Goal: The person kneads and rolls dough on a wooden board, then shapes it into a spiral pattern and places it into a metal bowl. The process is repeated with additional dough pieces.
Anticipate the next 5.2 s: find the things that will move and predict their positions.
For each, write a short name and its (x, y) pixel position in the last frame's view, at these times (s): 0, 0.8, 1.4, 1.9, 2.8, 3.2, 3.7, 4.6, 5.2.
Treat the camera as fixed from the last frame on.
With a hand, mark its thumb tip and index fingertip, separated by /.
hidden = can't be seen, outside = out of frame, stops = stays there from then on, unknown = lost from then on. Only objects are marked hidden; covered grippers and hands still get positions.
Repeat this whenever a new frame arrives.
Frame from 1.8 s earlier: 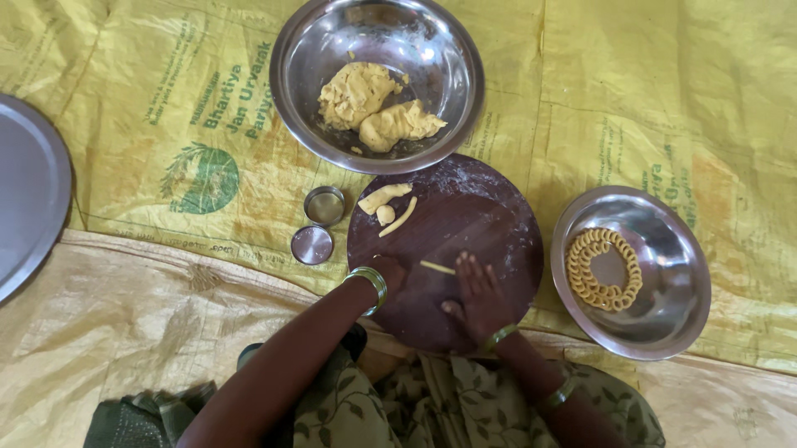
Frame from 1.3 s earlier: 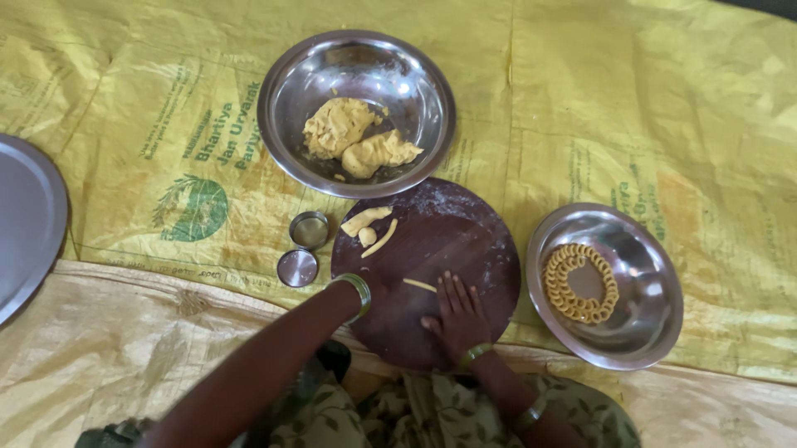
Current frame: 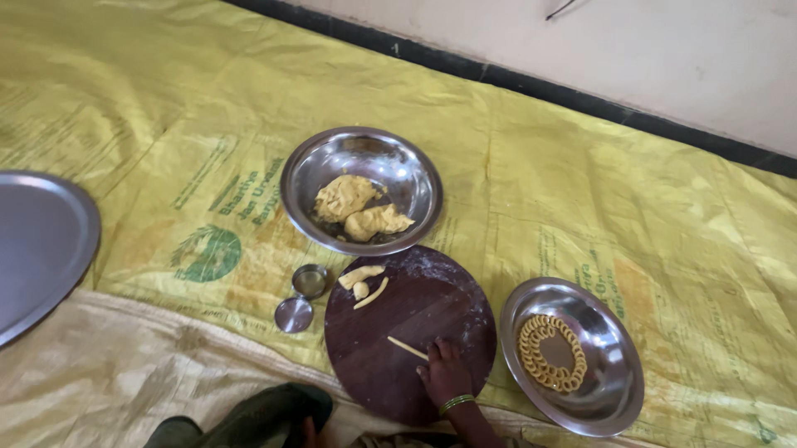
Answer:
thin yellow dough rope: (412, 351) (413, 345) (413, 339) (414, 317) (414, 311) (415, 320) (415, 330) (418, 324) (418, 318)
left hand: (443, 428)/(448, 428) (400, 383)/(411, 381) (385, 328)/(392, 324) (394, 326)/(388, 293) (380, 336)/(378, 296) stops
right hand: (419, 369)/(431, 346) (428, 353)/(440, 334) (433, 347)/(434, 345) (440, 330)/(441, 312) (415, 338)/(431, 303) (416, 357)/(433, 319) (439, 348)/(460, 307) (422, 357)/(442, 320) (423, 349)/(443, 314)

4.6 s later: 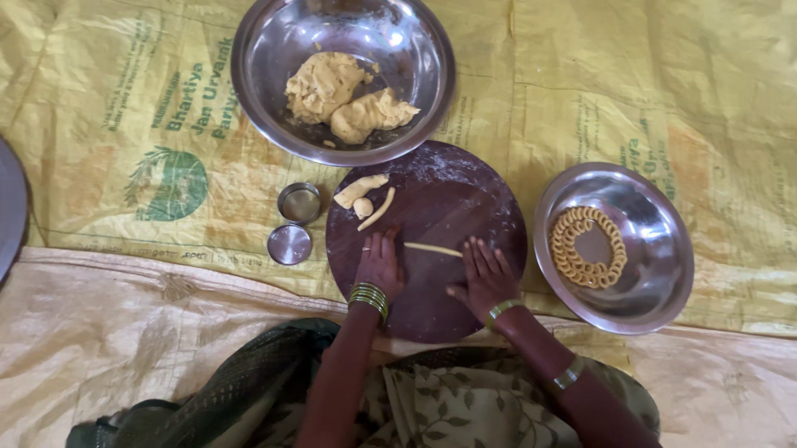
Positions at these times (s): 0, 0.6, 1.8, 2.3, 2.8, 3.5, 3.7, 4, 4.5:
thin yellow dough rope: (441, 250) (440, 243) (435, 255) (439, 253) (439, 271) (439, 277) (441, 275) (440, 273) (448, 266)
right hand: (449, 287)/(469, 243) (449, 278)/(469, 236) (430, 307)/(444, 258) (434, 302)/(449, 254) (469, 317)/(477, 265) (469, 331)/(462, 282) (475, 287)/(472, 269) (474, 278)/(473, 276) (443, 305)/(446, 255)

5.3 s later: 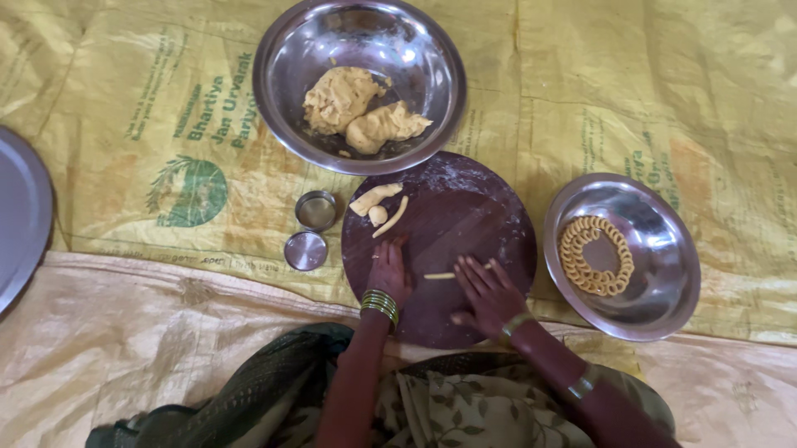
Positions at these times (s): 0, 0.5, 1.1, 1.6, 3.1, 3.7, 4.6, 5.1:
thin yellow dough rope: (458, 275) (457, 271) (456, 282) (453, 280) (445, 284) (438, 271) stops
left hand: (407, 274)/(400, 235) (407, 276)/(400, 236) (409, 275)/(400, 236) (410, 274)/(398, 235) (395, 271)/(391, 231) (395, 275)/(402, 246) (385, 273)/(383, 242) (381, 273)/(379, 242)
right hand: (450, 315)/(456, 265) (440, 306)/(445, 255) (436, 332)/(437, 278) (431, 325)/(431, 271) (411, 333)/(410, 279) (444, 275)/(457, 229) (410, 301)/(412, 247) (407, 307)/(410, 253)

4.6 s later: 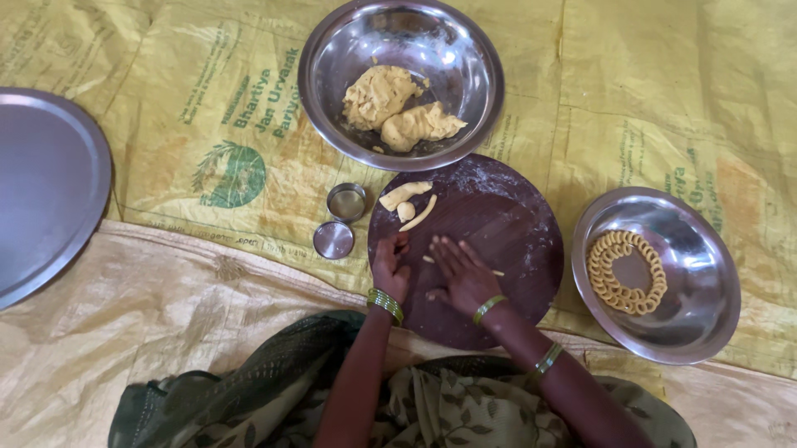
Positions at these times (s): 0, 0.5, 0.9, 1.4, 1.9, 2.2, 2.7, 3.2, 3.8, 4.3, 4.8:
thin yellow dough rope: (463, 266) (458, 269) (459, 261) (455, 276) (446, 284) (453, 281) (451, 286) (450, 279) (453, 267) (456, 265) (460, 258)
right hand: (424, 298)/(431, 244) (421, 303)/(428, 250) (434, 284)/(448, 228) (413, 317)/(418, 262) (447, 271)/(454, 233) (429, 322)/(436, 273) (427, 333)/(430, 280) (425, 323)/(429, 270) (433, 307)/(441, 256) (433, 298)/(447, 251) (440, 287)/(454, 239)

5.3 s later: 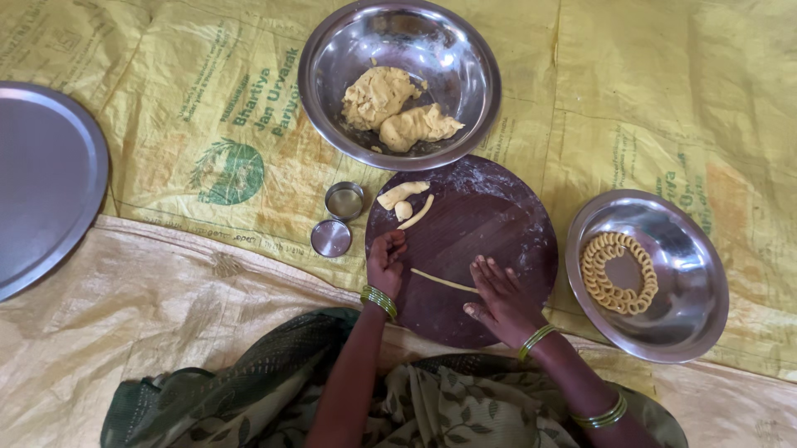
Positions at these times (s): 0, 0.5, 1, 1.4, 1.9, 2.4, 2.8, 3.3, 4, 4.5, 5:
thin yellow dough rope: (451, 285) (453, 267) (449, 281) (451, 289) (454, 273) (455, 271) (451, 286) (457, 262) (458, 258) (453, 267) (451, 281)
right hand: (461, 307)/(469, 262) (445, 302)/(454, 254) (431, 324)/(435, 274) (429, 336)/(431, 282) (454, 294)/(467, 245) (443, 307)/(454, 257) (441, 338)/(446, 284) (464, 285)/(478, 240) (445, 292)/(456, 243) (439, 313)/(445, 262) (462, 305)/(467, 258)

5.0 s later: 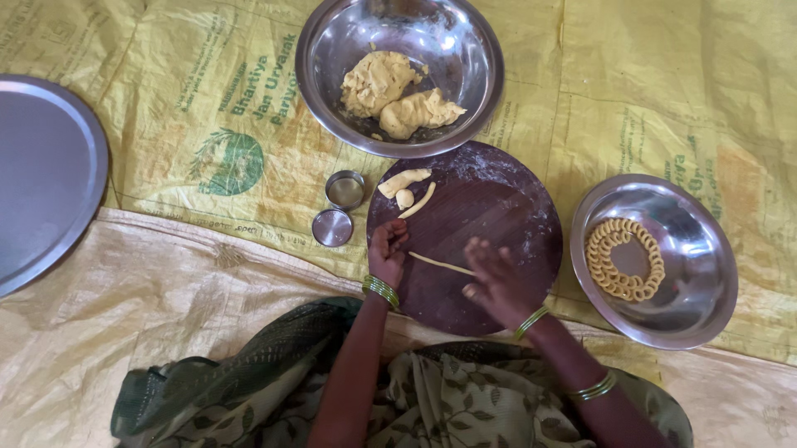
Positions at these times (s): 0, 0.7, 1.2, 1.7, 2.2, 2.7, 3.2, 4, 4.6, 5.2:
thin yellow dough rope: (452, 268) (450, 267) (447, 266) (455, 245) (456, 251) (456, 256) (460, 267) (465, 250) (459, 244) (460, 241)
left hand: (397, 255)/(400, 224) (397, 254)/(401, 224) (396, 252)/(399, 223) (394, 254)/(398, 223) (395, 256)/(398, 224) (396, 259)/(399, 228) (410, 259)/(411, 231) (441, 279)/(442, 229) stops
right hand: (464, 292)/(468, 245) (452, 322)/(452, 270) (450, 319)/(444, 268) (470, 273)/(478, 226) (456, 301)/(463, 250) (453, 309)/(461, 257) (464, 313)/(469, 262) (466, 292)/(475, 243) (459, 284)/(467, 237) (466, 270)/(479, 225)

